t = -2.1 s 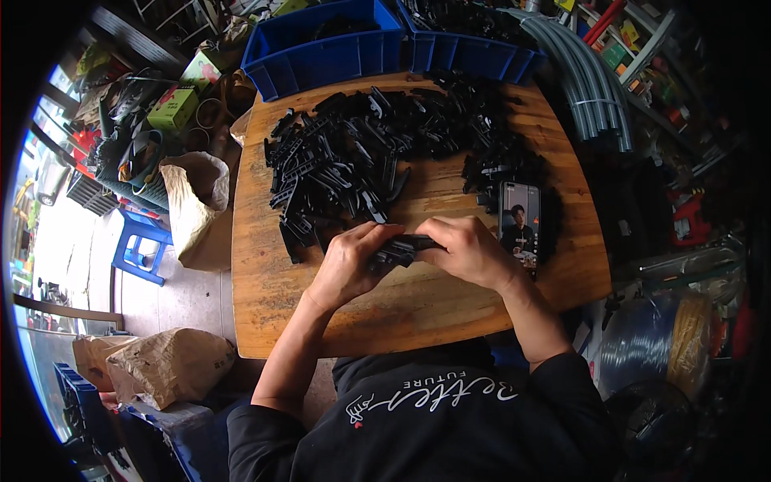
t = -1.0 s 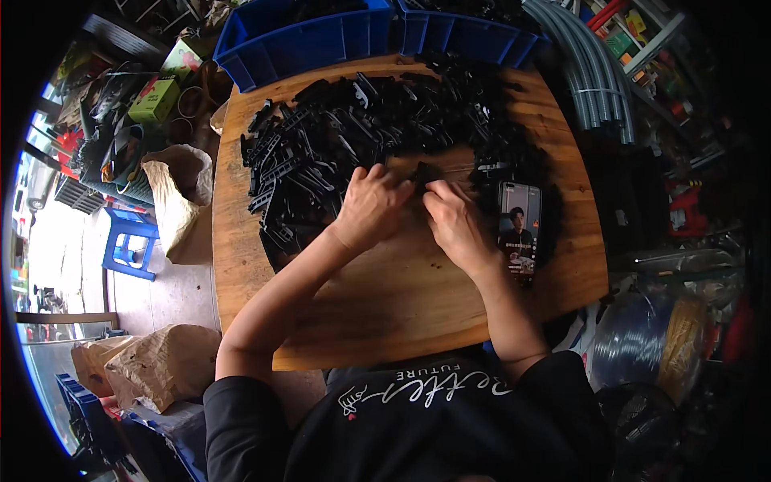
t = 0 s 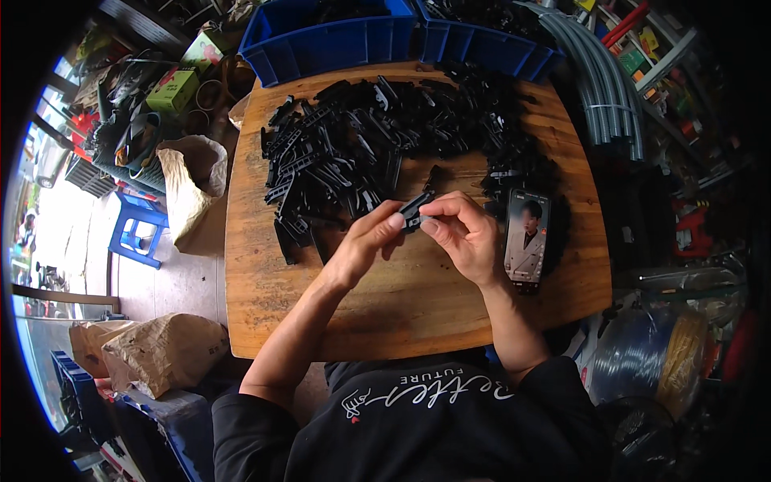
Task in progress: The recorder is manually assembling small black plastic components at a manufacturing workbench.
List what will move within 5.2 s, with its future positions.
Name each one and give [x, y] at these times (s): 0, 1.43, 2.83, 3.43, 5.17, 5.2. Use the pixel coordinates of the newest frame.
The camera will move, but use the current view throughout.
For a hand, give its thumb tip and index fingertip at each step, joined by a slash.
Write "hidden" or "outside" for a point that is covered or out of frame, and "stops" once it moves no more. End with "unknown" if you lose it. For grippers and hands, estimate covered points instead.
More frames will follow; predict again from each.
bunch of black plastic clips: [413, 210] [432, 251] [346, 241] [373, 213] [389, 243] [390, 232]
small black plastic piece: [435, 178] [435, 178] hidden [425, 222] hidden hidden
left hand: [403, 215]/[413, 212] [429, 271]/[414, 249] [337, 239]/[344, 222] [389, 228]/[393, 219] [411, 258]/[415, 240] [403, 250]/[406, 233]
right hand: [426, 226]/[426, 213] [430, 269]/[443, 240] [436, 190]/[419, 172] [429, 222]/[426, 206] [420, 217]/[421, 216] [414, 202]/[412, 199]

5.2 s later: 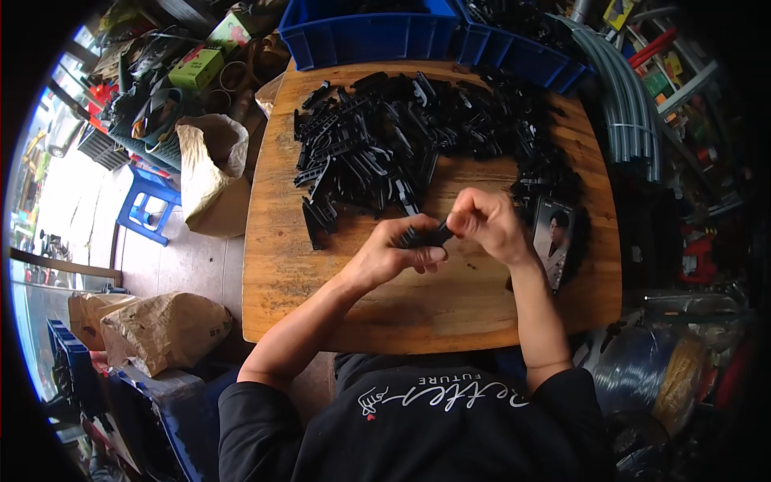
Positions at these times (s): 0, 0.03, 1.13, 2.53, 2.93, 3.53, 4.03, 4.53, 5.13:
bunch of black plastic clips: [420, 236] [423, 225] [388, 207] [392, 201] [421, 223] [424, 231] [429, 240] [350, 123] hidden
small black plastic piece: hidden hidden hidden [484, 189] [484, 189] [484, 189] [484, 189] [469, 194] [468, 202]
left hand: [441, 253]/[444, 236] [435, 245]/[437, 228] [405, 223]/[413, 213] [410, 222]/[413, 213] [425, 239]/[426, 222] [436, 244]/[426, 224] [441, 260]/[433, 238] [333, 96]/[367, 100] [428, 217]/[449, 203]
right hand: [455, 213]/[455, 212] [451, 198]/[447, 195] [454, 202]/[456, 199] [446, 218]/[449, 199] [448, 232]/[456, 214] [435, 234]/[455, 191] [438, 247]/[454, 228] [461, 225]/[466, 202] [470, 211]/[470, 198]

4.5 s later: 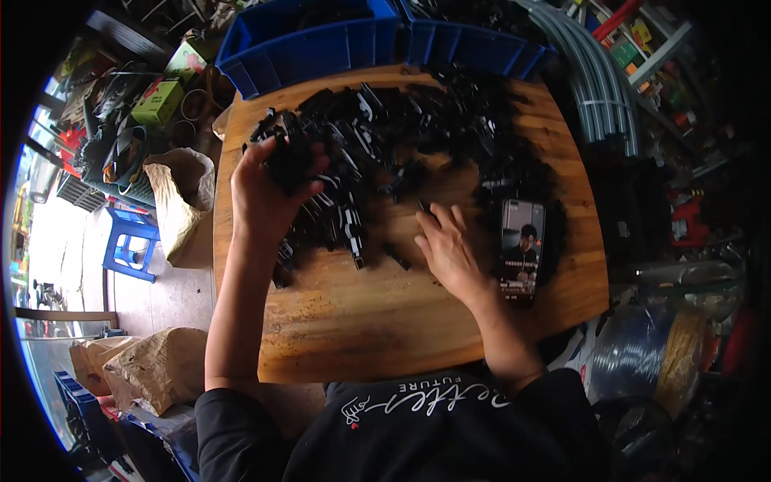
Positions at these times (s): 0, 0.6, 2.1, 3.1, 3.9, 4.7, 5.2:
bunch of black plastic clips: hidden hidden [384, 232] [393, 241] [402, 258] [363, 243] [358, 235]
left hand: [267, 138]/[304, 133] [383, 241]/[402, 225] [371, 244]/[371, 205] [399, 262]/[375, 254] [406, 278]/[383, 272] [357, 234]/[377, 238] [371, 248]/[379, 241]
right hand: [422, 241]/[424, 217] [428, 227]/[426, 214] [393, 249]/[394, 227] [401, 256]/[403, 238] [406, 260]/[413, 246] [417, 237]/[414, 216] [402, 250]/[408, 235]

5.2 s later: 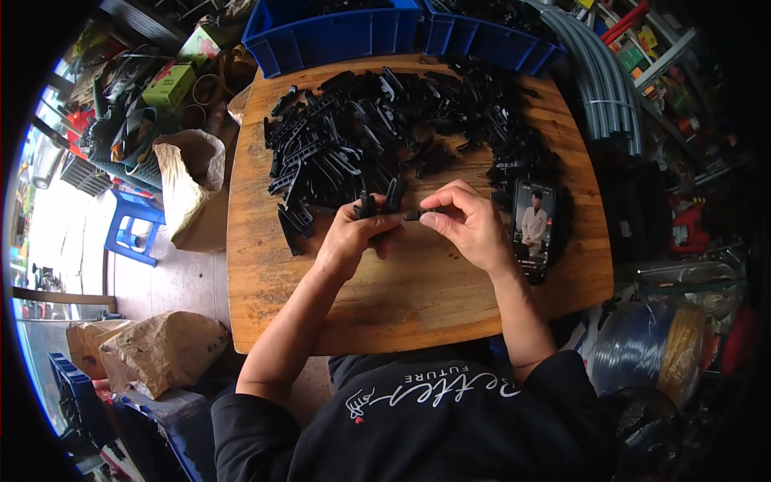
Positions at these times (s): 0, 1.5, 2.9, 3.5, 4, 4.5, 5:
bunch of black plastic clips: [378, 204] [368, 201] [392, 203] [405, 222] [402, 227] [410, 237] [296, 108]
left hand: [392, 217]/[399, 211] [397, 216]/[398, 203] [407, 222]/[406, 218] [418, 236]/[410, 215] [415, 243]/[407, 226] [428, 253]/[416, 235] [314, 98]/[319, 89]
right hand: [424, 219]/[429, 205] [441, 172]/[443, 155] [428, 218]/[427, 202] [425, 228]/[426, 204] [416, 230]/[420, 194] [421, 224]/[438, 223] [418, 174]/[409, 140]

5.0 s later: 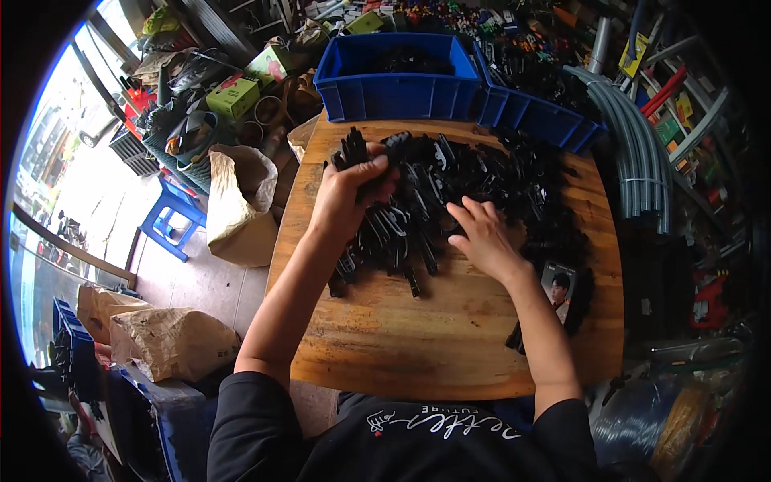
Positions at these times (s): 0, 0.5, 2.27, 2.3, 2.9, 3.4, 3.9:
black plastic clip: hidden hidden [451, 284] [451, 284] [457, 292] [461, 297] [458, 299]
left hand: [378, 158]/[382, 149] [431, 64]/[424, 68] [454, 304]/[439, 288] [454, 304]/[438, 288] [454, 313]/[440, 299] [457, 318]/[444, 303] [457, 313]/[446, 302]
right hand: [457, 241]/[454, 207] [476, 274]/[469, 265] [454, 297]/[457, 276] [455, 297]/[457, 277] [460, 302]/[462, 277] [459, 311]/[465, 284] [460, 302]/[472, 294]

